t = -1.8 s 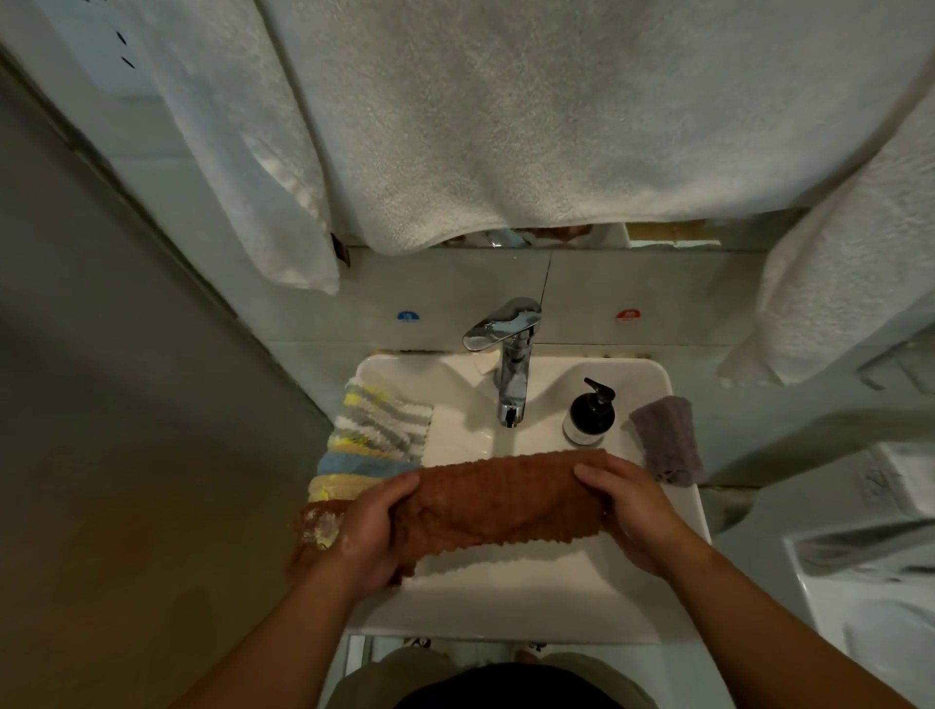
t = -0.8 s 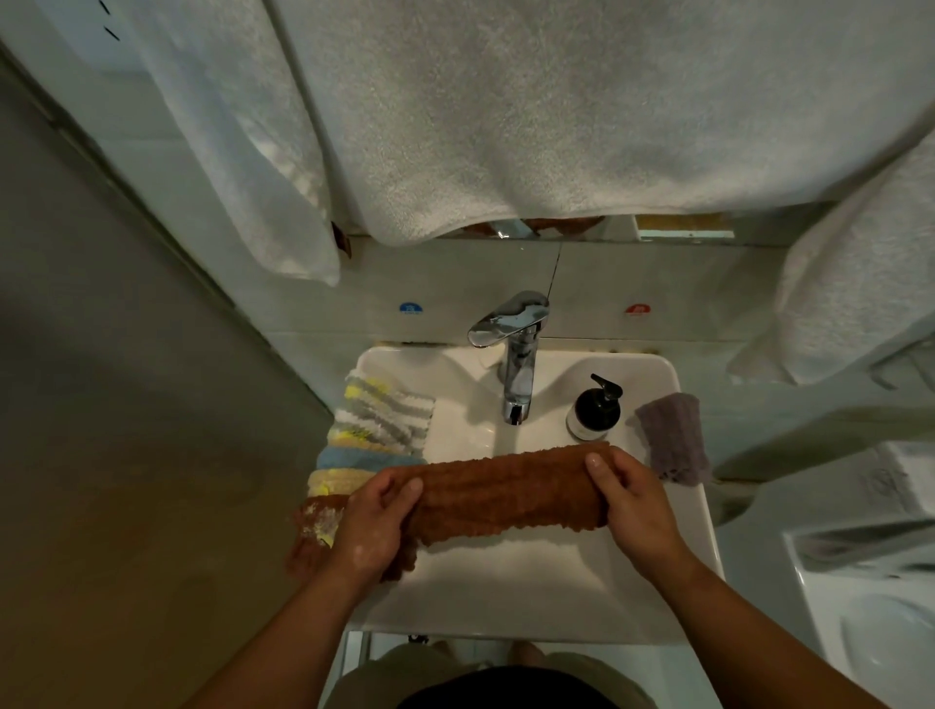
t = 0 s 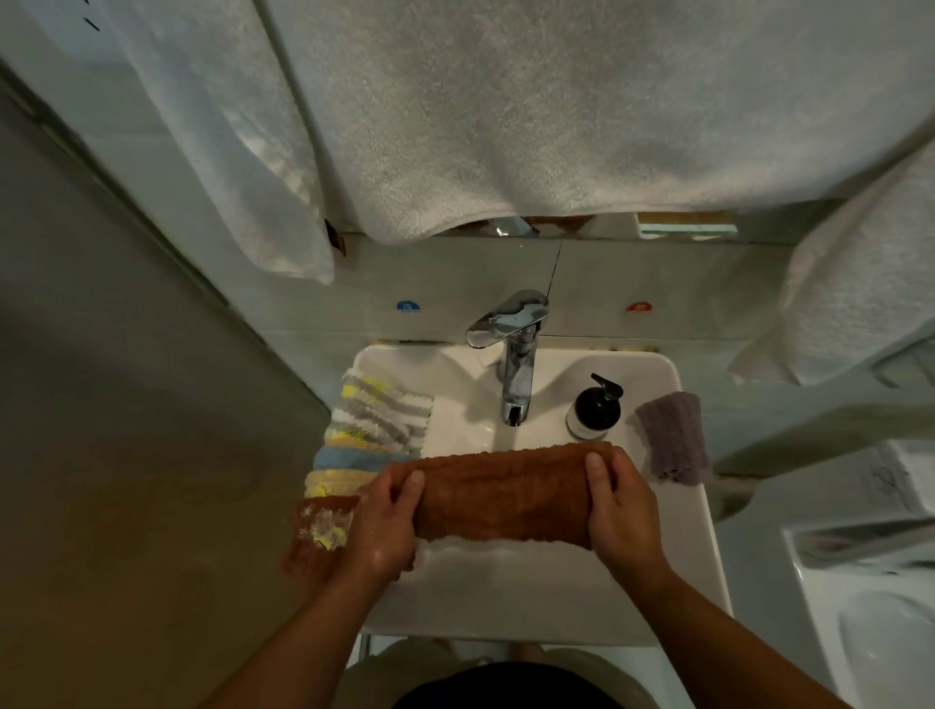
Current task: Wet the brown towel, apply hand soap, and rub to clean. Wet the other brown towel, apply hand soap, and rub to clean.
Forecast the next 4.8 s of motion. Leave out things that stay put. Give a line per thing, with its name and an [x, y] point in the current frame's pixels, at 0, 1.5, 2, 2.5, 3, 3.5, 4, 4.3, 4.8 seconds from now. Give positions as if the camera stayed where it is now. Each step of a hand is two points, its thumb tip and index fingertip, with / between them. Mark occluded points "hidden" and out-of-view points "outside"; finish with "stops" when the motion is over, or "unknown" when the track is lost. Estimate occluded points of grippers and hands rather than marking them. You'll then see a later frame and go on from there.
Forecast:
clean brown towel: [504, 494] [503, 527] [682, 454] [684, 438] stops
stained brown towel: [326, 537] [326, 537] [326, 537] [326, 537] [326, 537] [326, 537] [351, 549] [351, 553] [406, 555]
left hand: [416, 467]/[426, 470] [466, 480]/[471, 485] [640, 426]/[642, 421] [663, 448]/[636, 405] [662, 466]/[641, 411] [451, 520]/[445, 491] [304, 523]/[311, 503] [297, 531]/[308, 508] [346, 525]/[351, 499]
right hand: [592, 453]/[575, 451] [529, 470]/[521, 497] [718, 407]/[701, 411] [729, 437]/[725, 409] [725, 467]/[713, 418] [530, 521]/[508, 486] [376, 524]/[371, 494] [372, 535]/[381, 516] [447, 524]/[446, 509]

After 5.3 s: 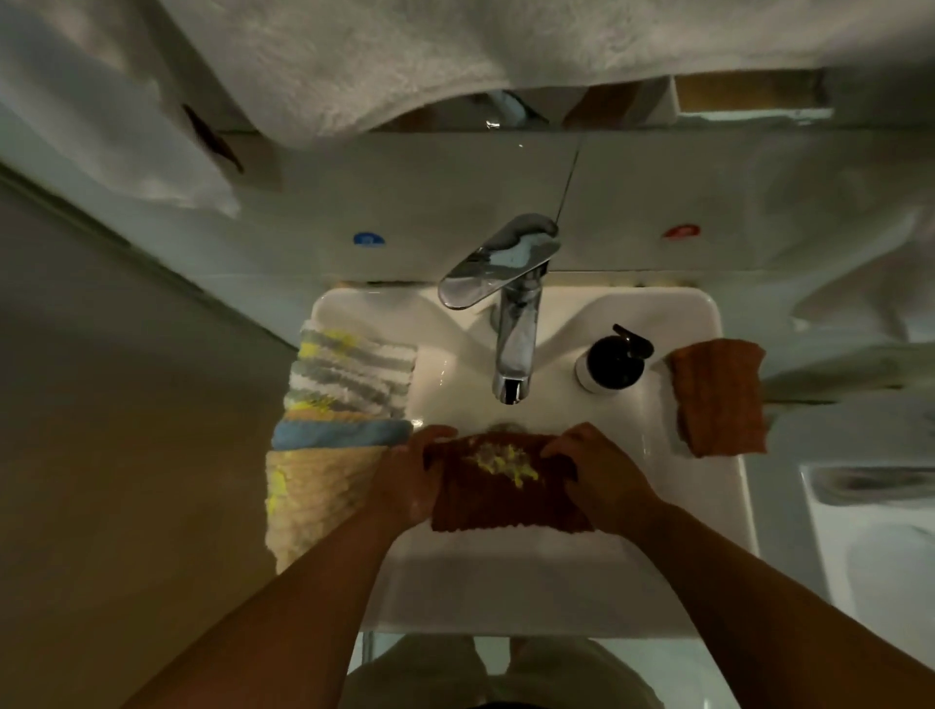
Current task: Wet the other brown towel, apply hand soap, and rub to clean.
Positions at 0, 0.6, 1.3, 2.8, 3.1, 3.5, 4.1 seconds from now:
stained brown towel: [505, 482] [511, 474] [518, 474] [507, 514] [505, 521] [504, 522] [511, 491]
left hand: [431, 459]/[451, 437] [461, 491]/[456, 436] [458, 498]/[454, 440] [453, 539]/[451, 477] [456, 524]/[447, 487] [453, 536]/[446, 485] [459, 505]/[459, 454]
right hand: [571, 481]/[544, 456] [490, 377]/[521, 294] [453, 301]/[481, 258] [545, 520]/[554, 471] [545, 535]/[551, 486] [538, 528]/[549, 484] [546, 502]/[563, 449]

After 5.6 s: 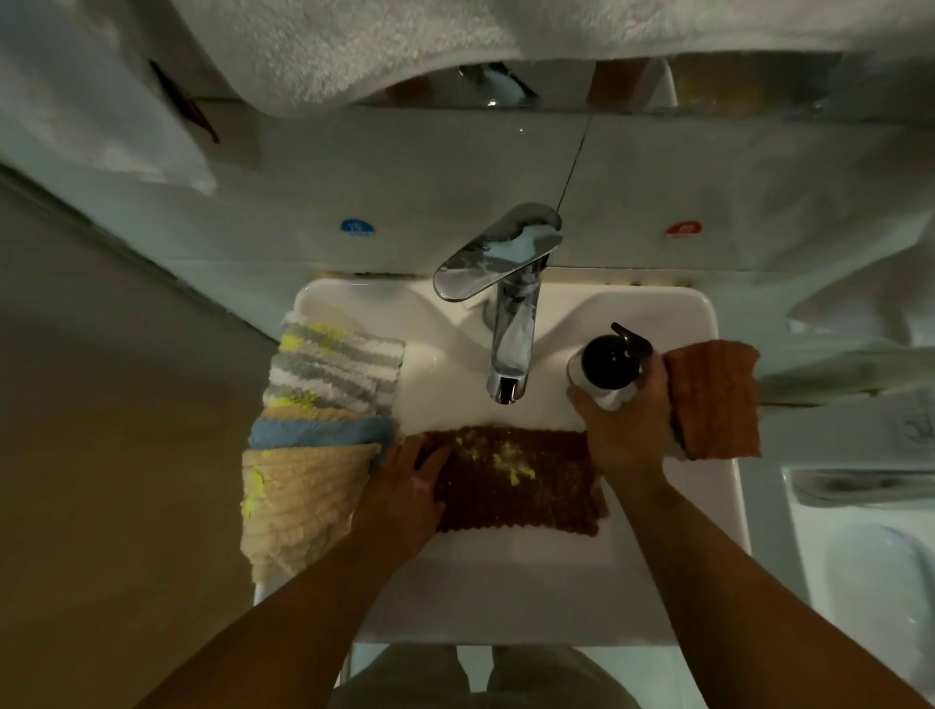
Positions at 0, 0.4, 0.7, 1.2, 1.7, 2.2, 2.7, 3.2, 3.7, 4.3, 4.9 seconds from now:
stained brown towel: [513, 478] [511, 479] [501, 477] [500, 476] [498, 478] [499, 478] [498, 476] [514, 479] [516, 478] [499, 486] [510, 520]
hand soap pump bottle: [609, 368] [596, 408] [584, 489] [575, 508] [572, 510] [570, 503] [569, 492] [605, 385] [613, 370] stops
left hand: [441, 520]/[443, 453] [439, 513]/[444, 452] [443, 510]/[444, 450] [444, 510]/[445, 449] [443, 507]/[443, 447] [444, 503]/[443, 444] [444, 511]/[444, 451] [440, 517]/[441, 457] [443, 499]/[439, 449] [456, 486]/[455, 479] [494, 440]/[506, 451]
right hand: [568, 387]/[638, 348] [557, 417]/[583, 380] [546, 520]/[579, 404] [550, 542]/[532, 418] [546, 547]/[520, 445] [537, 537]/[526, 438] [540, 525]/[537, 413] [566, 393]/[619, 332] [590, 384]/[635, 350] [532, 488]/[539, 484] [505, 418]/[492, 435]

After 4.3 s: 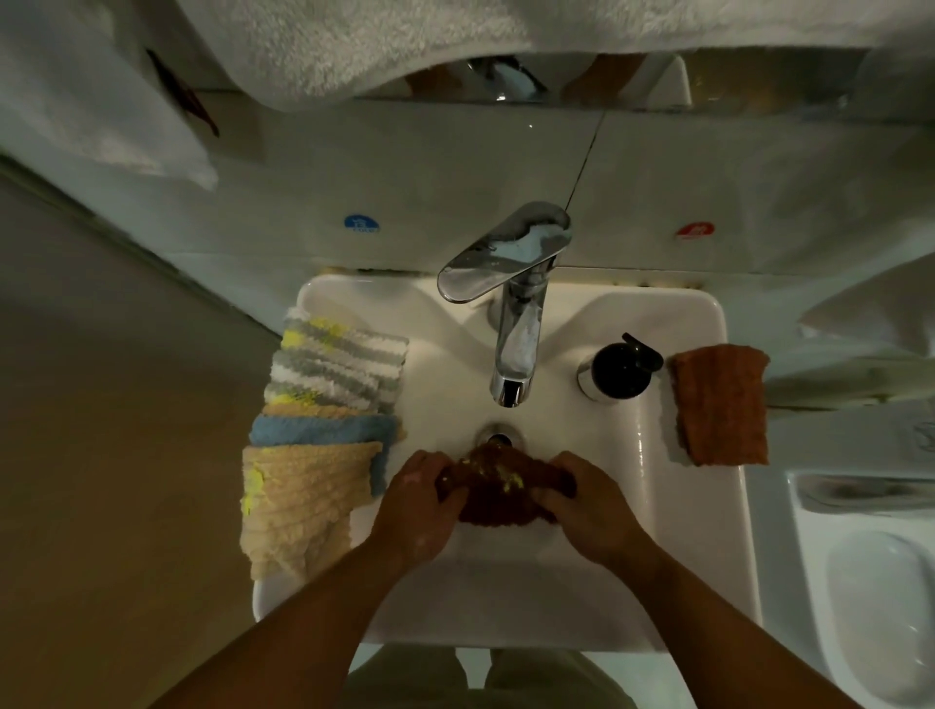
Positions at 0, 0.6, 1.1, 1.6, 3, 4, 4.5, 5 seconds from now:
stained brown towel: [501, 487] [511, 523] [479, 500] [507, 517] [475, 517] [521, 526] [504, 515] [489, 503]
left hand: [458, 486]/[456, 479] [496, 442]/[508, 453] [468, 431]/[475, 442] [497, 450]/[503, 464] [474, 437]/[479, 446] [514, 460]/[524, 464] [499, 439]/[504, 445] [478, 424]/[481, 427]
right hand: [534, 489]/[542, 486] [509, 419]/[495, 436] [481, 446]/[474, 461] [505, 429]/[499, 443] [479, 470]/[469, 482] [531, 427]/[521, 453] [509, 441]/[498, 464] [493, 454]/[482, 467]

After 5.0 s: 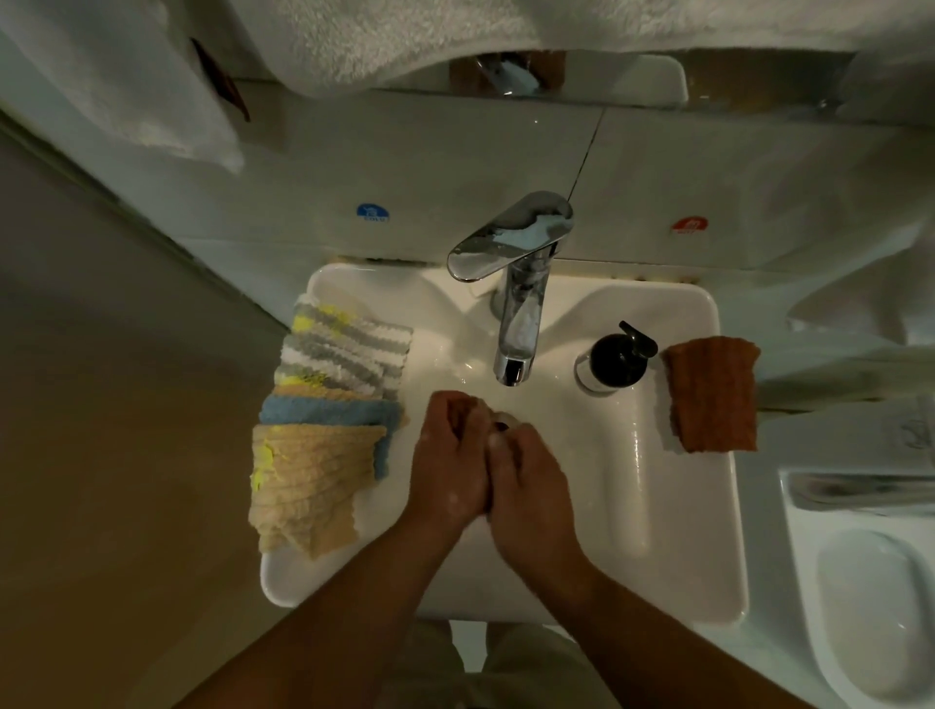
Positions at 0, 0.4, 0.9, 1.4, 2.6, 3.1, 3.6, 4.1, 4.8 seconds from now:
stained brown towel: [489, 481] [491, 487] [482, 488] [523, 491] [495, 477] [482, 468] [514, 490] [506, 496] [515, 499]
left hand: [480, 407]/[483, 410] [489, 410]/[492, 416] [480, 418]/[490, 422] [521, 444]/[534, 444] [459, 452]/[456, 447] [455, 449]/[466, 445] [501, 445]/[502, 456] [499, 440]/[502, 449] [508, 459]/[504, 464]
right hand: [494, 435]/[483, 447] [494, 435]/[486, 444] [484, 435]/[478, 444] [521, 415]/[520, 435] [522, 430]/[519, 435] [481, 469]/[485, 443] [519, 411]/[503, 423] [493, 439]/[486, 450] [503, 413]/[506, 436]

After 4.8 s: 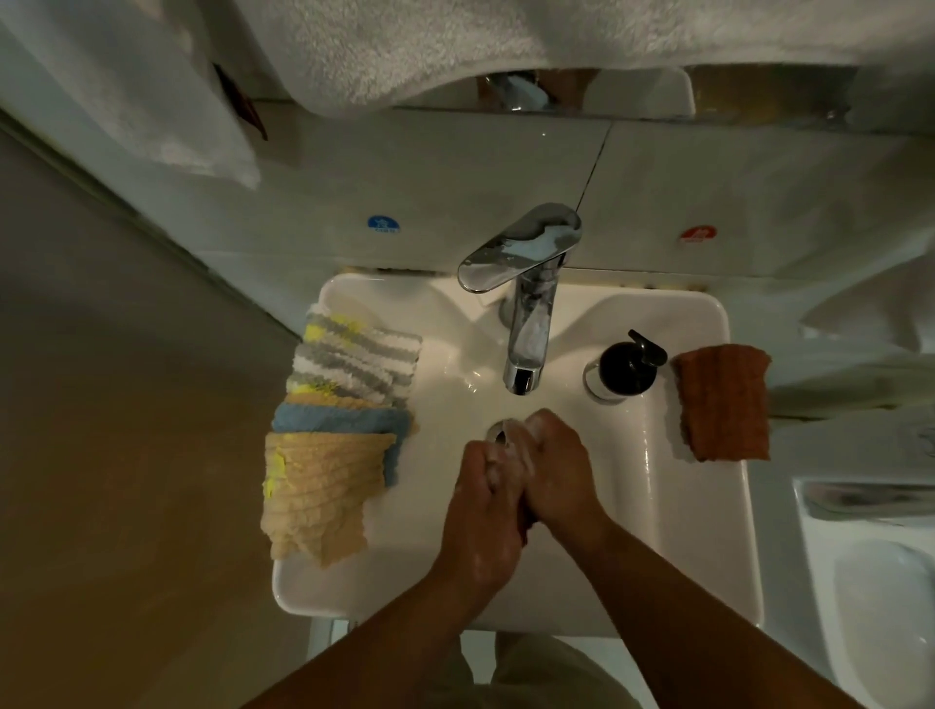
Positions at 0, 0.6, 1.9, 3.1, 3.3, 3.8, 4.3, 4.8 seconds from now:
stained brown towel: [524, 507] [495, 491] [498, 499] [526, 481] [496, 479] [514, 491] [526, 474] [511, 488]
left hand: [517, 468]/[513, 472] [476, 435]/[485, 435] [483, 437]/[490, 442] [518, 440]/[517, 448] [480, 423]/[488, 421] [504, 435]/[513, 441] [511, 434]/[519, 445] [506, 437]/[508, 457]
right hand: [511, 421]/[515, 444] [495, 443]/[489, 460] [487, 461]/[491, 462] [531, 407]/[534, 436] [501, 430]/[500, 452] [514, 419]/[521, 440] [532, 406]/[536, 427] [529, 409]/[528, 428]

